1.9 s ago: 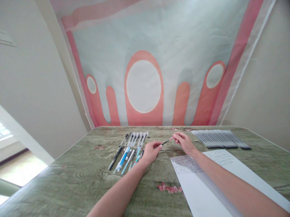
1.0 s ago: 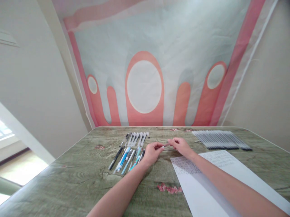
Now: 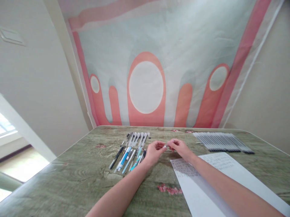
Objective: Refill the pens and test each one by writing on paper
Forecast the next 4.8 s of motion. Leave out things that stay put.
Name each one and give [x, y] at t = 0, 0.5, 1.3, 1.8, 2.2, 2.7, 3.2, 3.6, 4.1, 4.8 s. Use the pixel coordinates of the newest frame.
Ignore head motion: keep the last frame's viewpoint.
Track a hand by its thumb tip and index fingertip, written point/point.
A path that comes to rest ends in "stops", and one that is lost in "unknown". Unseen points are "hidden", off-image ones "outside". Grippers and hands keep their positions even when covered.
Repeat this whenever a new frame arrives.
white and pink pen: [165, 146] [165, 146] [165, 146] [165, 146] [164, 145] [163, 145] [175, 144] [175, 143] [170, 143] [210, 145]
left hand: [167, 149]/[165, 146] [167, 149]/[164, 145] [166, 148]/[163, 146] [165, 147]/[163, 146] [165, 148]/[162, 146] [164, 148]/[163, 144] [171, 151]/[172, 143] [173, 155]/[174, 152] [172, 150]/[171, 143] [185, 180]/[181, 156]
right hand: [169, 143]/[169, 146] [169, 144]/[167, 146] [169, 144]/[167, 146] [169, 144]/[165, 144] [172, 139]/[167, 141] [172, 139]/[167, 141] [181, 133]/[179, 136] [179, 133]/[174, 136] [173, 141]/[169, 136] [198, 146]/[199, 149]

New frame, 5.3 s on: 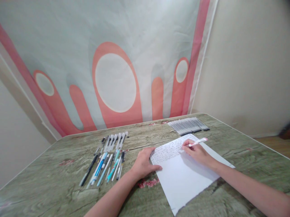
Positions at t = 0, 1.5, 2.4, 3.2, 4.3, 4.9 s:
white and pink pen: [194, 144] [195, 145] [193, 144] [155, 152] [165, 131] [169, 128]
left hand: [161, 170]/[157, 149] [161, 170]/[157, 150] [161, 171]/[157, 151] [157, 159]/[160, 151] [161, 170]/[157, 150] [160, 170]/[157, 151]
right hand: [184, 148]/[184, 149] [185, 149]/[187, 152] [182, 147]/[181, 147] [151, 144]/[150, 143] [163, 128]/[163, 126] [170, 129]/[171, 129]

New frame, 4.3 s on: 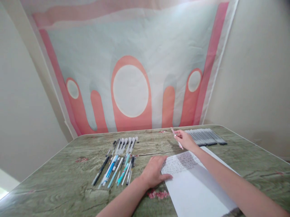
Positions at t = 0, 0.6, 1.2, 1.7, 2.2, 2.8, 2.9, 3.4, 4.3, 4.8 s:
white and pink pen: [177, 139] [181, 137] [182, 137] [183, 139] [185, 142] stops
clear pen with black grip: [130, 170] [130, 170] [130, 170] [130, 170] [130, 170] [135, 174] [136, 173] [139, 170] [146, 158] [144, 149]
sheet of paper with writing: [201, 182] [201, 182] [201, 182] [201, 182] [205, 183] [206, 183] [206, 183] [209, 184] [207, 181] [207, 181]
left hand: [172, 181]/[169, 158] [172, 180]/[168, 160] [166, 168]/[163, 160] [127, 164]/[130, 164] [133, 171]/[134, 165] [136, 173]/[137, 160] [137, 173]/[137, 159] [142, 170]/[141, 163] [148, 156]/[149, 155] [145, 150]/[148, 146]
right hand: [175, 137]/[175, 135] [182, 138]/[182, 139] [183, 139]/[184, 139] [176, 136]/[175, 136] [144, 163]/[142, 161] [141, 165]/[139, 164] [142, 165]/[141, 164] [150, 163]/[151, 163] [149, 150]/[150, 152] [166, 137]/[166, 139]

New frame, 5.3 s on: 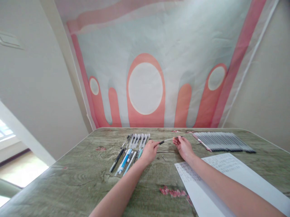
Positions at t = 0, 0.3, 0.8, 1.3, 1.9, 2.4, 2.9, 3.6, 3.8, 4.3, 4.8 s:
clear pen with black grip: [157, 145] [158, 146] [155, 141] [157, 143] [163, 147] [163, 147] [162, 146] [161, 145] [158, 144] [160, 145] [162, 146]
left hand: [158, 146]/[161, 143] [158, 147]/[162, 144] [157, 143]/[158, 139] [159, 146]/[160, 142] [163, 150]/[166, 147] [163, 150]/[166, 147] [162, 149]/[166, 146] [161, 148]/[164, 145] [158, 147]/[160, 143] [159, 148]/[162, 144] [162, 149]/[165, 144]
right hand: [179, 136]/[179, 138] [174, 137]/[173, 139] [159, 159]/[157, 159] [168, 143]/[165, 141] [174, 138]/[172, 138] [170, 141]/[169, 141] [171, 139]/[167, 140] [172, 140]/[165, 139] [172, 140]/[165, 141] [170, 142]/[165, 140] [169, 142]/[165, 141]

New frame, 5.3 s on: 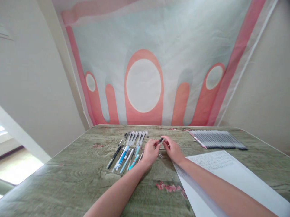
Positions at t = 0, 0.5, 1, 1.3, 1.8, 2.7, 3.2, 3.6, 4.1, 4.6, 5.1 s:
clear pen with black grip: [159, 142] [186, 132] [216, 145] [232, 160] [232, 161] [232, 161] [232, 161] [234, 161] [232, 161] [233, 161] [227, 155]
sheet of paper with writing: [223, 184] [226, 189] [218, 185] [216, 183] stops
left hand: [160, 146]/[161, 142] [189, 183]/[182, 163] [186, 181]/[183, 162] [184, 177]/[181, 160] stops
right hand: [164, 144]/[162, 139] [178, 127]/[175, 125] [202, 146]/[201, 146] [216, 161]/[220, 165] [217, 163]/[218, 166] [218, 164]/[219, 166] [218, 163]/[219, 166] [218, 162]/[219, 165] [218, 162]/[219, 165] [218, 162]/[219, 165] [212, 156]/[213, 158]

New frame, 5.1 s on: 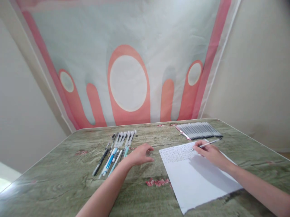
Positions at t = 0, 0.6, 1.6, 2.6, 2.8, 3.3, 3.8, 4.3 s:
clear pen with black grip: [206, 144] [167, 145] [167, 145] [167, 144] [167, 143] [157, 139] [164, 139] [181, 133]
clear pen cap: hidden hidden hidden [154, 148] [155, 147] [147, 140] [154, 136] [176, 129]
left hand: [152, 161]/[154, 151] [151, 153]/[150, 151] [151, 151]/[151, 149] [155, 149]/[156, 148] [155, 149]/[156, 148] [147, 140]/[149, 140] [152, 147]/[149, 139] [164, 166]/[161, 152]
right hand: [195, 147]/[195, 149] [162, 143]/[162, 145] [163, 143]/[163, 146] [163, 142]/[166, 146] [163, 142]/[166, 146] [167, 135]/[165, 138] [171, 142]/[173, 144] [183, 136]/[184, 137]

